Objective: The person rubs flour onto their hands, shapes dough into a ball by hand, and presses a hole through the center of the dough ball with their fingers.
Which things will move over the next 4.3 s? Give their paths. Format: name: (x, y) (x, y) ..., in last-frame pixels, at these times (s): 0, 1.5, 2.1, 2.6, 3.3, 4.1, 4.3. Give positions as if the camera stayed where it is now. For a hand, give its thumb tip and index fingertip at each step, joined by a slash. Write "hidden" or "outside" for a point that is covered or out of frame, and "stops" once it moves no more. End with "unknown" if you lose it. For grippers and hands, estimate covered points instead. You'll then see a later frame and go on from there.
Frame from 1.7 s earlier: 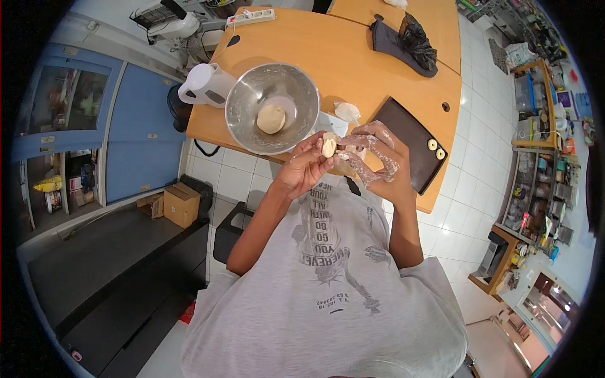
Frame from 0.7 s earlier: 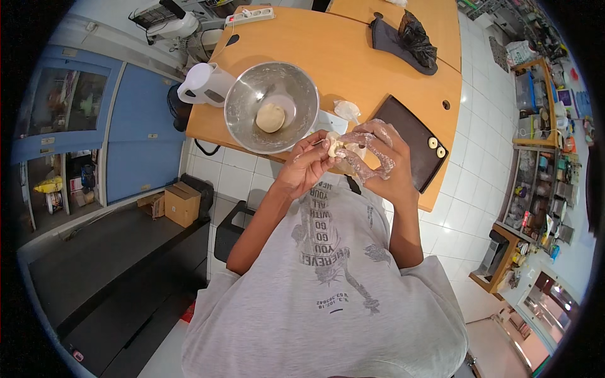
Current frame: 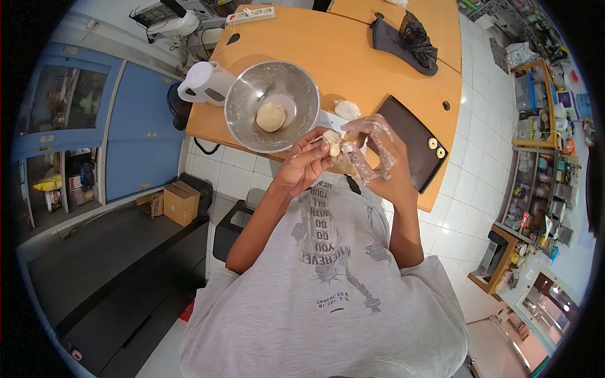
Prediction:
small dough ball: (332, 142) (327, 153) (330, 148) stops
right hand: (349, 150)/(348, 133) (344, 163)/(341, 144) (345, 160)/(347, 142) (352, 165)/(348, 144) (350, 152)/(349, 137) (354, 161)/(347, 140) (353, 159)/(346, 138)

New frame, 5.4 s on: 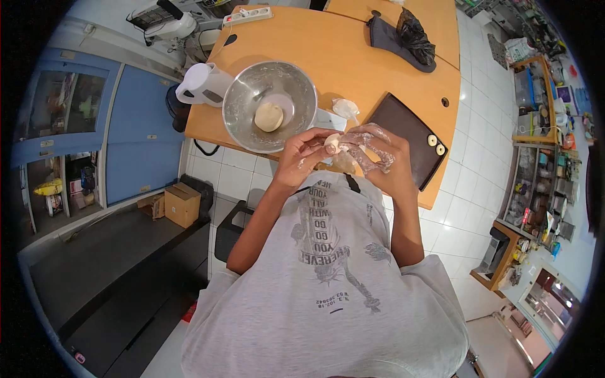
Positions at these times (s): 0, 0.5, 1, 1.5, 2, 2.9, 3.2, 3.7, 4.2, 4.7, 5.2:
left hand: (332, 149)/(338, 133) (332, 152)/(333, 128) (335, 158)/(333, 130) (335, 160)/(335, 133) (333, 159)/(335, 133) (337, 161)/(337, 134) (335, 158)/(333, 129) (333, 153)/(329, 126) (331, 152)/(328, 126) stops

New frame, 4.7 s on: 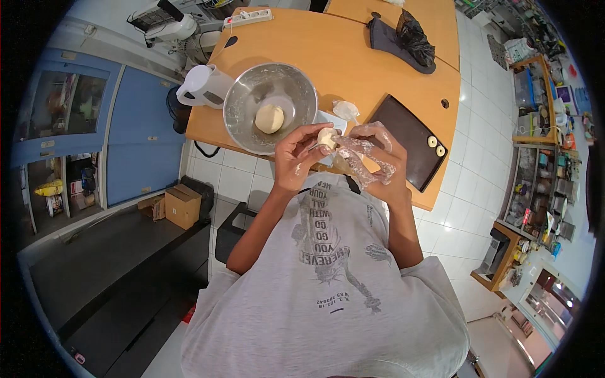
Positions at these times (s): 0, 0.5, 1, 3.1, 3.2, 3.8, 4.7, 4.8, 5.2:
small dough ball: (327, 138) (327, 140) (321, 147) hidden hidden hidden (252, 129) (250, 129) (263, 130)
steel mixing bowl: (270, 109) (270, 109) (270, 109) (270, 109) (270, 109) (270, 109) (270, 109) (268, 108) (286, 115)
left hand: (329, 151)/(327, 126) (328, 153)/(326, 127) (304, 116)/(339, 117) (301, 114)/(332, 93) (312, 122)/(343, 101) (276, 108)/(309, 88) (240, 119)/(250, 113) (237, 118)/(248, 113) (248, 118)/(261, 111)
right hand: (349, 161)/(346, 142) (346, 163)/(345, 140) (331, 163)/(327, 140) (320, 160)/(317, 135) (356, 152)/(362, 127) (287, 153)/(270, 131) (322, 117)/(326, 109) (314, 121)/(319, 112) (328, 132)/(334, 122)

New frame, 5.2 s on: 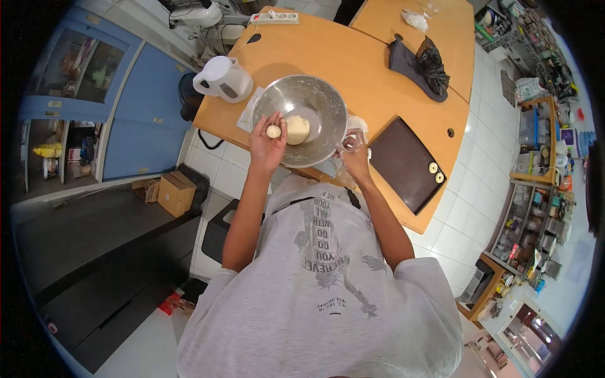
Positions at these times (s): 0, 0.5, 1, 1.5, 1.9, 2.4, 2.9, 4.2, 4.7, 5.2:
left hand: (261, 118)/(275, 113) (303, 114)/(332, 105) (285, 106)/(309, 96) (280, 105)/(313, 91) (282, 105)/(309, 89) (283, 104)/(315, 90) (278, 107)/(315, 95) (276, 93)/(312, 87) (274, 84)/(307, 74) (271, 87)/(308, 80)
right hand: (336, 144)/(343, 135) (312, 125)/(311, 107) (295, 126)/(293, 102) (292, 135)/(283, 118) (291, 144)/(286, 124) (291, 144)/(284, 127) (283, 152)/(275, 134) (285, 134)/(281, 117) (281, 121)/(277, 101) (276, 129)/(271, 110)

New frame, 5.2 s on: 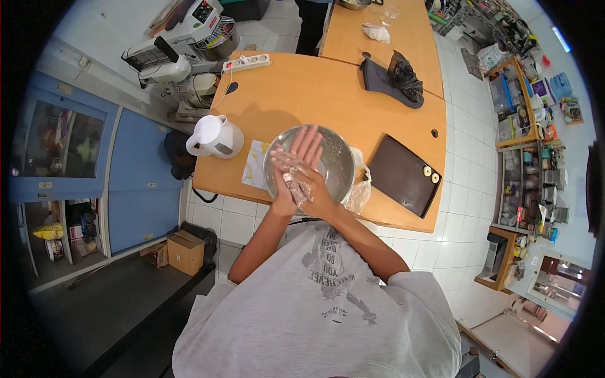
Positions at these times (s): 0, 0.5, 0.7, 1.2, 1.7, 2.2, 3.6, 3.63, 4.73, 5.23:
left hand: (276, 146)/(307, 129) (295, 155)/(327, 141) (289, 155)/(319, 141) (287, 154)/(312, 136) (295, 163)/(328, 151) (298, 158)/(329, 148) (297, 165)/(329, 154) (296, 166)/(327, 154) (308, 169)/(336, 159) (295, 157)/(322, 144)
right hand: (290, 184)/(282, 168) (299, 185)/(290, 168) (306, 176)/(303, 156) (298, 187)/(292, 168) (297, 191)/(289, 175) (306, 179)/(300, 164) (302, 189)/(296, 174) (303, 187)/(298, 171) (307, 184)/(300, 169) (299, 193)/(294, 177)

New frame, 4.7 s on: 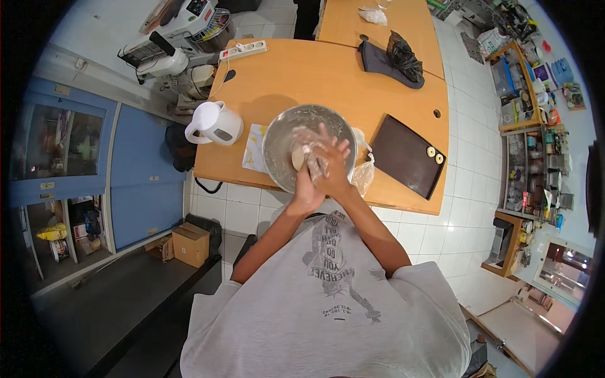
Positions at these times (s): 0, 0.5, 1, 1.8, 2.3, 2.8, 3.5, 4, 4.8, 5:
left hand: (307, 147)/(336, 137) (294, 135)/(321, 122) (293, 137)/(323, 124) (300, 140)/(329, 127) (302, 141)/(332, 128) (291, 132)/(318, 119) (306, 143)/(335, 131) (288, 133)/(317, 118) (293, 128)/(323, 114) (301, 135)/(331, 124)
right hand: (307, 162)/(299, 147) (299, 171)/(293, 155) (294, 175)/(286, 158) (300, 166)/(293, 147) (304, 153)/(296, 132) (306, 155)/(298, 136) (310, 159)/(306, 142) (306, 170)/(298, 152) (298, 170)/(291, 147) (303, 158)/(301, 136)

